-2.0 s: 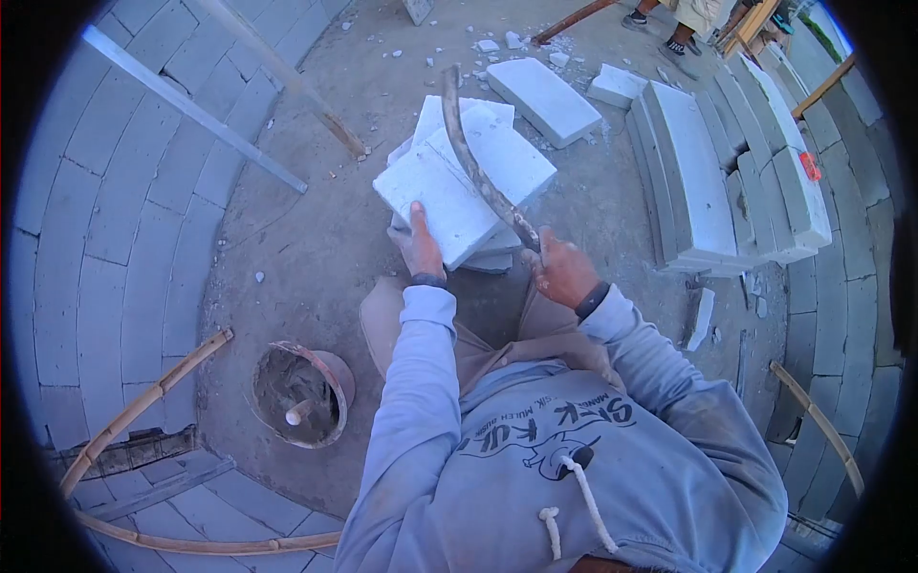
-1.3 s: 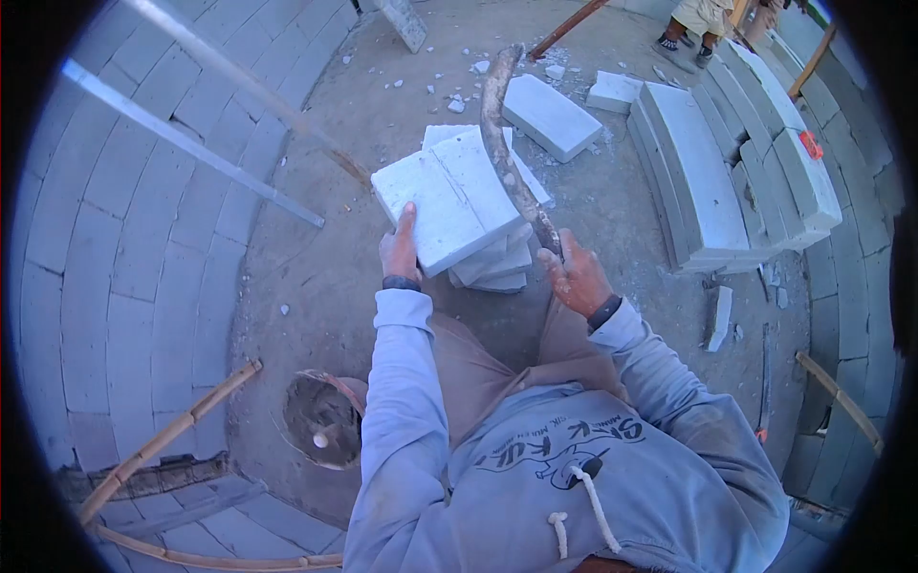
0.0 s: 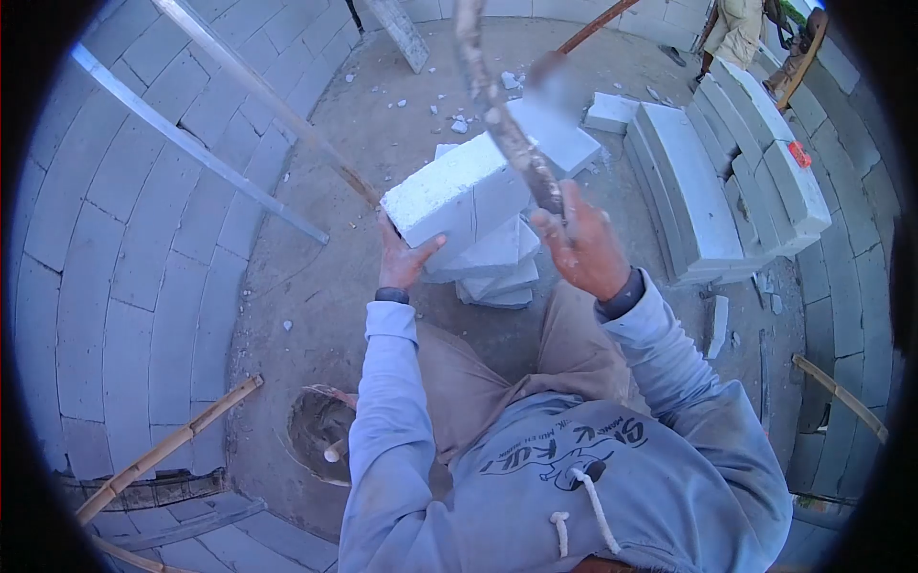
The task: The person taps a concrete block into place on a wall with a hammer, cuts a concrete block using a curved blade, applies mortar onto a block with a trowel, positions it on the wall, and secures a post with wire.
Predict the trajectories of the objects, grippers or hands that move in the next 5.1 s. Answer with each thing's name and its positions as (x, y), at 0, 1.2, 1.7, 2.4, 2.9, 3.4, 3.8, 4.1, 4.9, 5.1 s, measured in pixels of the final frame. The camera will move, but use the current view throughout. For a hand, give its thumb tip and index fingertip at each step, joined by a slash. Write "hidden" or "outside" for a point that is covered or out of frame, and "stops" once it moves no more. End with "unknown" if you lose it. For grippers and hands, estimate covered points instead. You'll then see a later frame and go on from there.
white concrete block: (442, 208) (438, 209) (439, 207) (431, 211) (426, 212) (425, 216) (393, 236) (410, 311) (367, 386) (292, 452)
curved blade: (505, 129) (475, 120) hidden hidden (461, 157) (577, 70) (588, 153) (618, 238) hidden hidden
left hand: (445, 242)/(397, 202) (441, 242)/(396, 204) (443, 244)/(397, 212) (439, 245)/(394, 211) (438, 244)/(392, 211) (437, 245)/(391, 212) (406, 265)/(365, 231) (370, 315)/(375, 303) (323, 412)/(345, 394) (256, 480)/(283, 461)
right hand: (538, 214)/(552, 200) (530, 196)/(540, 164) (707, 86)/(723, 62) unknown

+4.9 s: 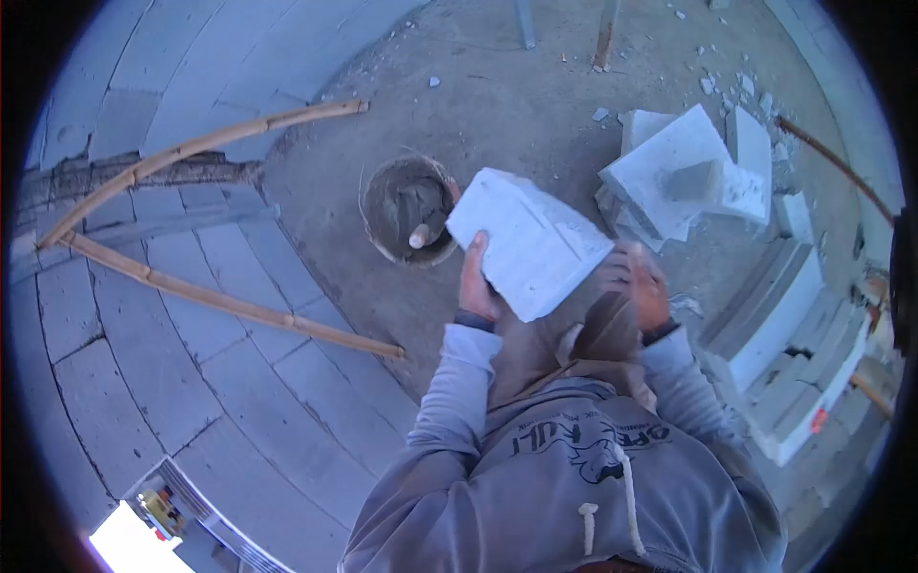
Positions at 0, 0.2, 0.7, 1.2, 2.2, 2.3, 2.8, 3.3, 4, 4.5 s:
white concrete block: (526, 244) (442, 267) (249, 154) hidden hidden hidden hidden hidden hidden hidden
left hand: (477, 237)/(493, 225) (382, 271)/(410, 256) (232, 187)/(308, 180) (133, 151)/(160, 180) (201, 281)/(217, 273) (190, 271)/(202, 263) (217, 240)/(228, 233) (225, 246)/(231, 238) (241, 241)/(239, 232) (134, 241)/(167, 275)
right hand: (636, 257)/(621, 248) (543, 258)/(553, 204) (265, 125)/(163, 116) unknown

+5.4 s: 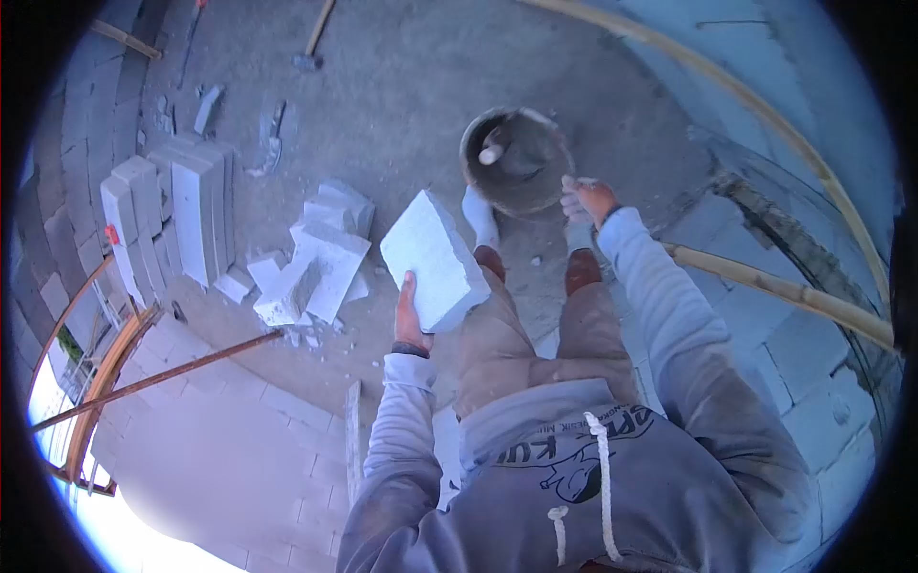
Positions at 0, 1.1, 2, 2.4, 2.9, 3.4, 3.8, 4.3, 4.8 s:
white concrete block: (435, 261) (419, 177) (454, 186) (449, 193) (309, 245) (196, 313) (173, 365) (200, 359) (246, 386)
mortar trowel: (496, 148) (514, 177) (496, 171) (510, 173) (359, 291) (233, 456) (272, 550) (363, 542) (347, 495)
left hand: (407, 273)/(424, 265) (436, 203)/(402, 187) (453, 185)/(435, 187) (438, 195)/(441, 199) (273, 278)/(303, 243) (174, 358)/(190, 298) (167, 406)/(168, 344) (182, 397)/(190, 333) (208, 414)/(222, 359)
right hand: (560, 172)/(562, 186) (539, 198)/(542, 189) (528, 202)/(535, 189) (548, 217)/(555, 205) (516, 282)/(514, 254) (471, 405)/(471, 427) (522, 485)/(540, 508) (545, 481)/(556, 496) (562, 437)/(563, 458)

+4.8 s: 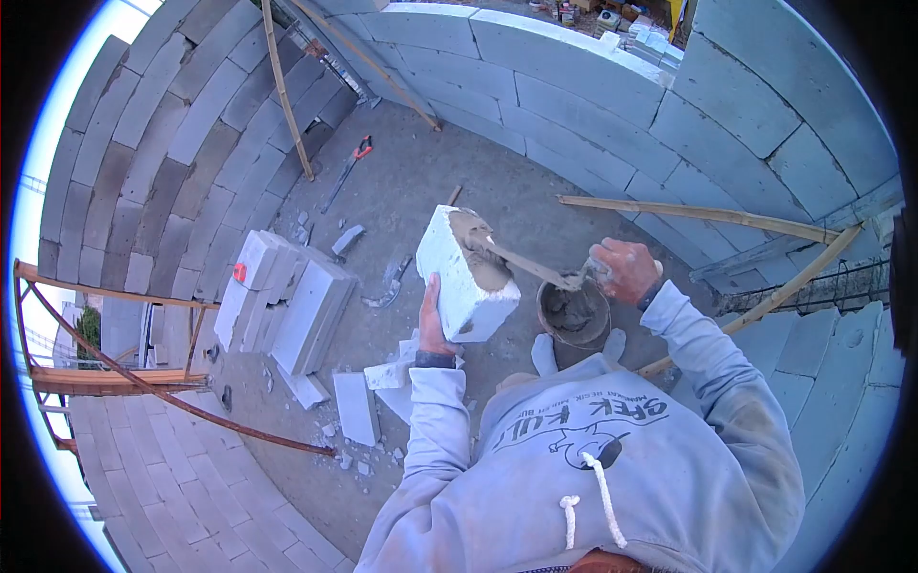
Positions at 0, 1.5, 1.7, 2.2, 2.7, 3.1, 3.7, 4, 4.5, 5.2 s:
white concrete block: (466, 272) (524, 215) (527, 227) (505, 239) (528, 254) (485, 244) (502, 247) (497, 244) (505, 258) (508, 285)
mortar trowel: (531, 265) (589, 245) (590, 226) (616, 237) (584, 222) (592, 282) (567, 248) (576, 290) (573, 275) (522, 208)
left hand: (432, 279)/(451, 266) (521, 233)/(533, 220) (503, 232)/(528, 226) (474, 244)/(503, 232) (490, 252)/(512, 242) (467, 256)/(496, 245) (473, 257)/(511, 256) (468, 249)/(499, 238) (472, 266)/(508, 258) (508, 268)/(534, 273)
right hand: (604, 277)/(602, 261) (641, 286)/(643, 276) (648, 264)/(650, 256) (650, 288)/(660, 281) (641, 268)/(647, 257) (645, 309)/(652, 302) (611, 297)/(612, 297) (634, 317)/(637, 308) (644, 292)/(644, 280) (559, 285)/(567, 284)

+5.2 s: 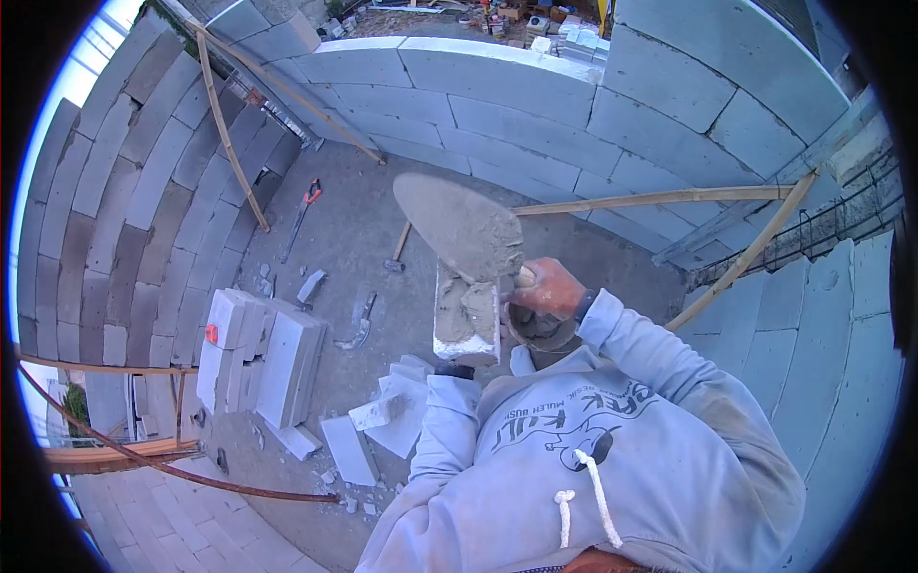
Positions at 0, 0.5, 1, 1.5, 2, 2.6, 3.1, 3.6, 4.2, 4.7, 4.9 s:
white concrete block: (468, 308) (448, 278) (440, 272) (461, 294) (461, 308) (432, 282) (419, 292) (437, 299) (450, 271) (642, 231) (693, 245)
mortar trowel: (466, 232) (559, 278) (539, 248) (508, 234) (522, 175) (536, 305) (515, 286) (568, 285) (547, 334) stops
left hand: (464, 292)/(492, 292) (440, 286)/(483, 283) (408, 287)/(430, 265) (419, 305)/(443, 289) (420, 313)/(440, 299) (405, 298)/(423, 276) (398, 308)/(421, 288) (410, 311)/(434, 297) (439, 293)/(427, 273) (638, 232)/(662, 251) (685, 246)/(701, 275)
right hand: (515, 300)/(523, 297) (589, 324)/(596, 316) (606, 280)/(619, 258) (565, 233)/(580, 206) (574, 188)/(593, 172) (578, 314)/(599, 302) (565, 319)/(586, 301) (604, 301)/(617, 286) (575, 301)/(582, 292) (708, 235)/(681, 204) (735, 245)/(707, 220)

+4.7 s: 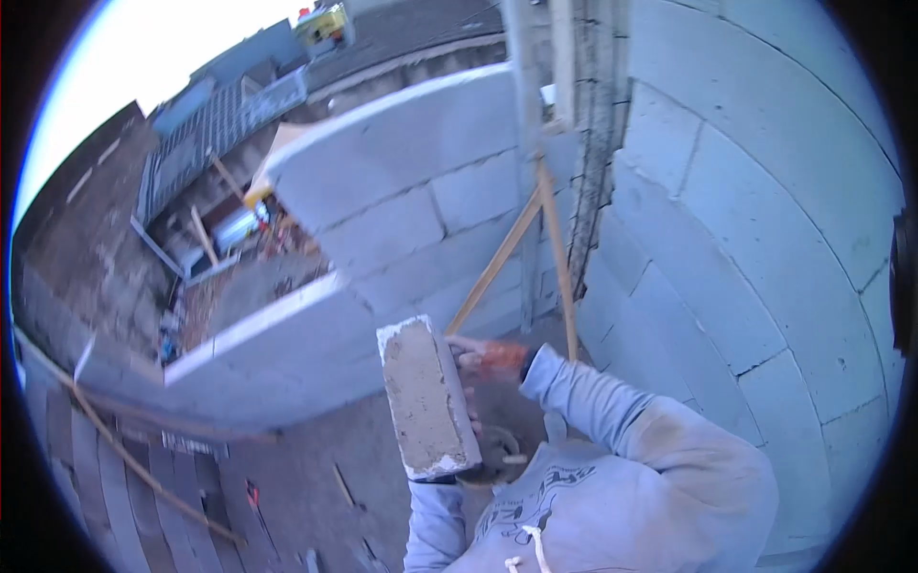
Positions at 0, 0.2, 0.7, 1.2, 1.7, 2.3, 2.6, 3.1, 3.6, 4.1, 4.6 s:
white concrete block: (427, 398) (481, 355) (559, 267) (613, 200) (612, 125) (576, 32) (544, 23) (532, 31) (549, 64) (552, 79) (553, 83)
left hand: (425, 403)/(460, 389) (473, 366)/(510, 363) (517, 259)/(530, 276) (613, 196)/(593, 136) (557, 70)/(545, 57) outside/(506, 2) (529, 12)/(528, 3) (528, 17)/(519, 10) (548, 47)/(522, 43) (555, 62)/(527, 55) (555, 64)/(527, 61)
right hand: (469, 354)/(442, 343) (512, 315)/(481, 318) (600, 215)/(575, 214) (617, 198)/(619, 168) (620, 119)/(637, 105) (575, 23)/(604, 13) (548, 9)/outside (529, 4)/outside (603, 41)/(609, 37) (625, 62)/(629, 62) (603, 76)/(606, 73)

